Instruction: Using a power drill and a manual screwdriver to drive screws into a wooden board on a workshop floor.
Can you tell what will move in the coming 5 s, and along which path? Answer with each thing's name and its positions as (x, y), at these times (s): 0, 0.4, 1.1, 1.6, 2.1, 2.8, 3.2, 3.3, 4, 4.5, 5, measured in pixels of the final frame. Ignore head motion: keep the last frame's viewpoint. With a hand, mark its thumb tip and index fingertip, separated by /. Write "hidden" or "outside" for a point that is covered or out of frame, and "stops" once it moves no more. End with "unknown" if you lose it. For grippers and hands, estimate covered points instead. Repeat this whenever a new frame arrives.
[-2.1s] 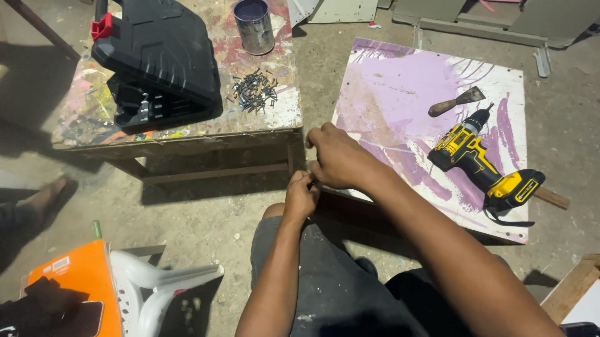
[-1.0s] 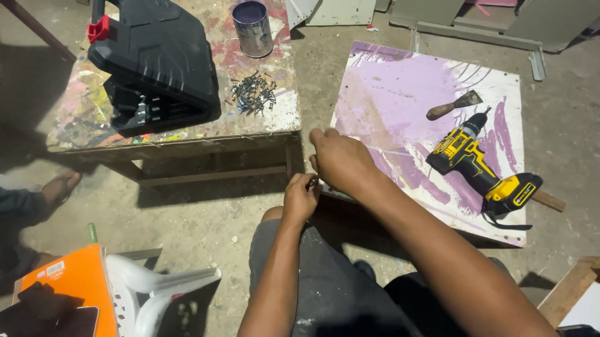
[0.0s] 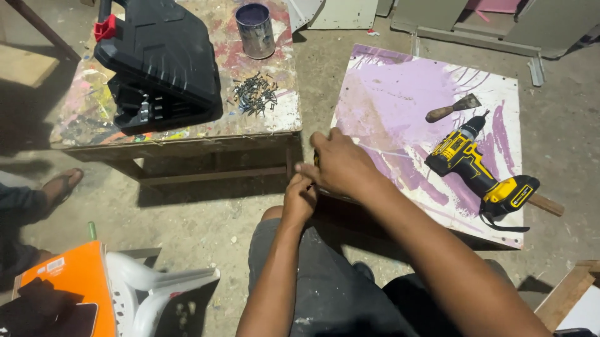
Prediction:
black and yellow screwdriver: (317, 159) (314, 169) (316, 149) (319, 157) (323, 165) (388, 163) (393, 166) stops
wooden-handled putty knife: (452, 109) (452, 109) (452, 109) (452, 109) (452, 109) (452, 109) (452, 109) (460, 104) (495, 76) (364, 188) (338, 191)
left hand: (314, 189)/(317, 182) (321, 190)/(319, 182) (318, 192)/(317, 186) (319, 187)/(319, 180) (315, 185)/(310, 182) (299, 172)/(297, 169) (296, 172)/(297, 167) (298, 173)/(300, 169) (315, 191)/(315, 186) (315, 183)/(312, 180) (315, 185)/(315, 179)
right hand: (305, 169)/(319, 150) (318, 169)/(312, 162) (303, 148)/(323, 148) (313, 176)/(315, 143) (330, 156)/(330, 148) (389, 185)/(395, 180) (413, 133)/(424, 123) (416, 125)/(431, 125) (506, 121)/(517, 97) (353, 174)/(361, 163) (329, 181)/(333, 182)

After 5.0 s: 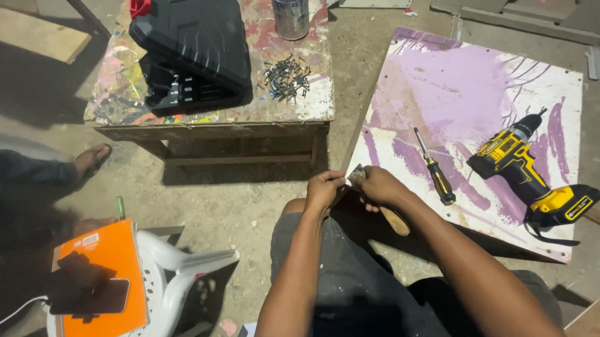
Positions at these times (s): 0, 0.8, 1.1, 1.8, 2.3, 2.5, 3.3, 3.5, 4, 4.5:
wooden-handled putty knife: (378, 199) (370, 183) (381, 154) (379, 163) (374, 203) (389, 203) (361, 178) (388, 153) (386, 147) (382, 199)
right hand: (358, 179)/(362, 180) (354, 177)/(358, 180) (353, 175)/(352, 175) (353, 175)/(357, 184) (358, 176)/(358, 182) (371, 171)/(373, 171) (355, 186)/(360, 186) (360, 174)/(360, 177) (364, 175)/(366, 180) (361, 176)/(364, 182)

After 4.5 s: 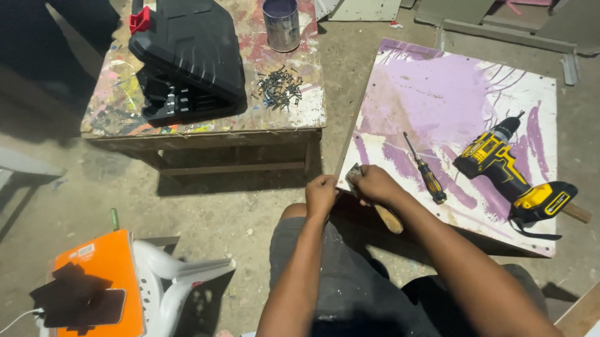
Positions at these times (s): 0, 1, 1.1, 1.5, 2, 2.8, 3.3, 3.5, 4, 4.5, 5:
wooden-handled putty knife: (375, 201) (359, 192) (366, 206) (391, 191) (385, 164) (385, 175) stops
left hand: (332, 182)/(337, 180) (338, 190)/(339, 183) (340, 190)/(339, 182) (340, 182)/(334, 180) (332, 182)/(334, 177) (317, 178)/(313, 168) (320, 173)/(318, 166) (325, 172)/(325, 164) (263, 92)/(262, 93) (259, 90)/(262, 91) (281, 98)/(281, 97)
right hand: (354, 180)/(357, 186) (345, 189)/(351, 190) (341, 188)/(347, 195) (385, 156)/(381, 164) (378, 169)/(379, 150) (414, 195)/(433, 178) (413, 183)/(428, 175) (421, 173)/(431, 171) (428, 171)/(440, 172) stops

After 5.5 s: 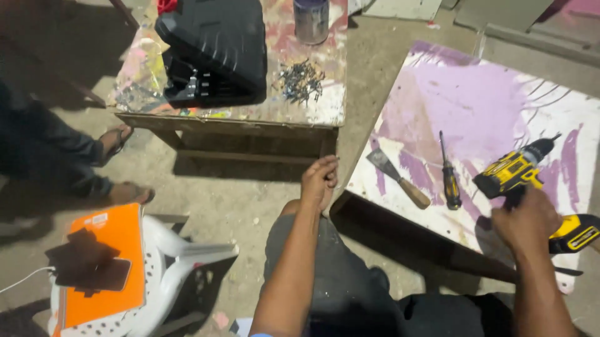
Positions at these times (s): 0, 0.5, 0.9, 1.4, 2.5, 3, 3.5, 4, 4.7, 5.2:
yellow and black cordless drill: (528, 194) (520, 197) (567, 246) (448, 263) (432, 255) (433, 241) (422, 207) (398, 163) (398, 172) (397, 180)
left hand: (332, 167)/(333, 158) (338, 181)/(338, 178) (338, 179)/(340, 174) (350, 181)/(352, 178) (353, 189)/(359, 190) (355, 194)/(360, 193) (349, 194)/(353, 196) (369, 142)/(356, 121) (372, 145)/(365, 138) (368, 155)/(363, 145)
right hand: (502, 207)/(519, 198) (504, 209)/(533, 179) (527, 257)/(556, 236) (425, 262)/(434, 252) (415, 263)/(424, 254) (421, 253)/(423, 240) (414, 222)/(402, 191) (386, 182)/(390, 184) (385, 188)/(384, 185) (383, 192)/(382, 188)

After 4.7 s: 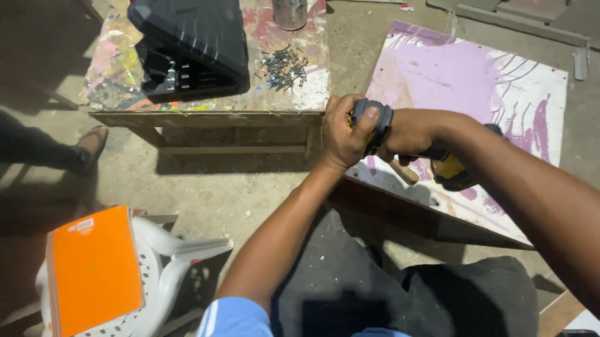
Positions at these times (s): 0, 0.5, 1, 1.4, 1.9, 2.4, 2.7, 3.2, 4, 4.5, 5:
yellow and black cordless drill: (405, 139) (404, 146) (403, 141) (404, 141) (402, 143) (407, 156) (407, 158) (406, 155) (404, 151) (534, 141) (550, 222)
left hand: (378, 111)/(368, 105) (375, 120)/(367, 113) (370, 116)/(364, 112) (371, 119)/(364, 113) (369, 122)/(362, 115) (382, 128)/(375, 117) (385, 128)/(380, 119) (385, 127)/(379, 119) (377, 132)/(370, 120) (347, 151)/(336, 156) (347, 180)/(327, 164)
right hand: (390, 157)/(388, 155) (388, 161)/(386, 158) (384, 157)/(391, 157) (384, 163)/(392, 163) (380, 162)/(397, 161) (384, 176)/(391, 173) (384, 177)/(390, 176) (385, 178)/(392, 174) (394, 169)/(397, 171) (512, 145)/(511, 129) (541, 216)/(552, 195)

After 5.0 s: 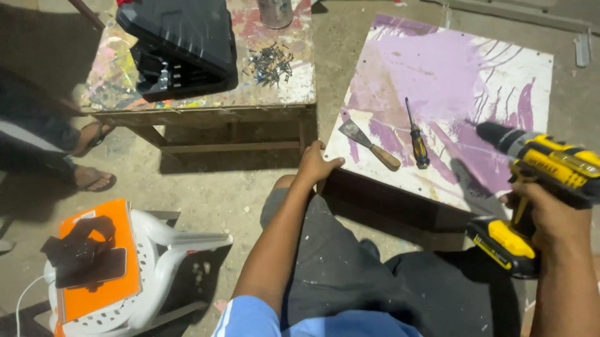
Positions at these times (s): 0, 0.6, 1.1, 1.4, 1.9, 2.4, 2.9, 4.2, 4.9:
yellow and black cordless drill: (530, 195) (434, 160) (411, 152) (409, 150) (395, 133) (396, 127) (390, 133) (398, 137) (401, 136)
left hand: (340, 162)/(322, 148) (351, 176)/(350, 168) (353, 177)/(350, 164) (352, 177)/(351, 164) (350, 174)/(350, 164) (350, 174)/(351, 166) (348, 173)/(350, 164) (350, 173)/(351, 164) (350, 176)/(349, 169)
right hand: (521, 189)/(533, 168) (420, 173)/(422, 147) (393, 163)/(392, 150) (392, 159)/(394, 153) (384, 156)/(389, 151) (360, 156)/(375, 119) (374, 155)/(380, 152) (383, 155)/(383, 150) (385, 156)/(384, 148)

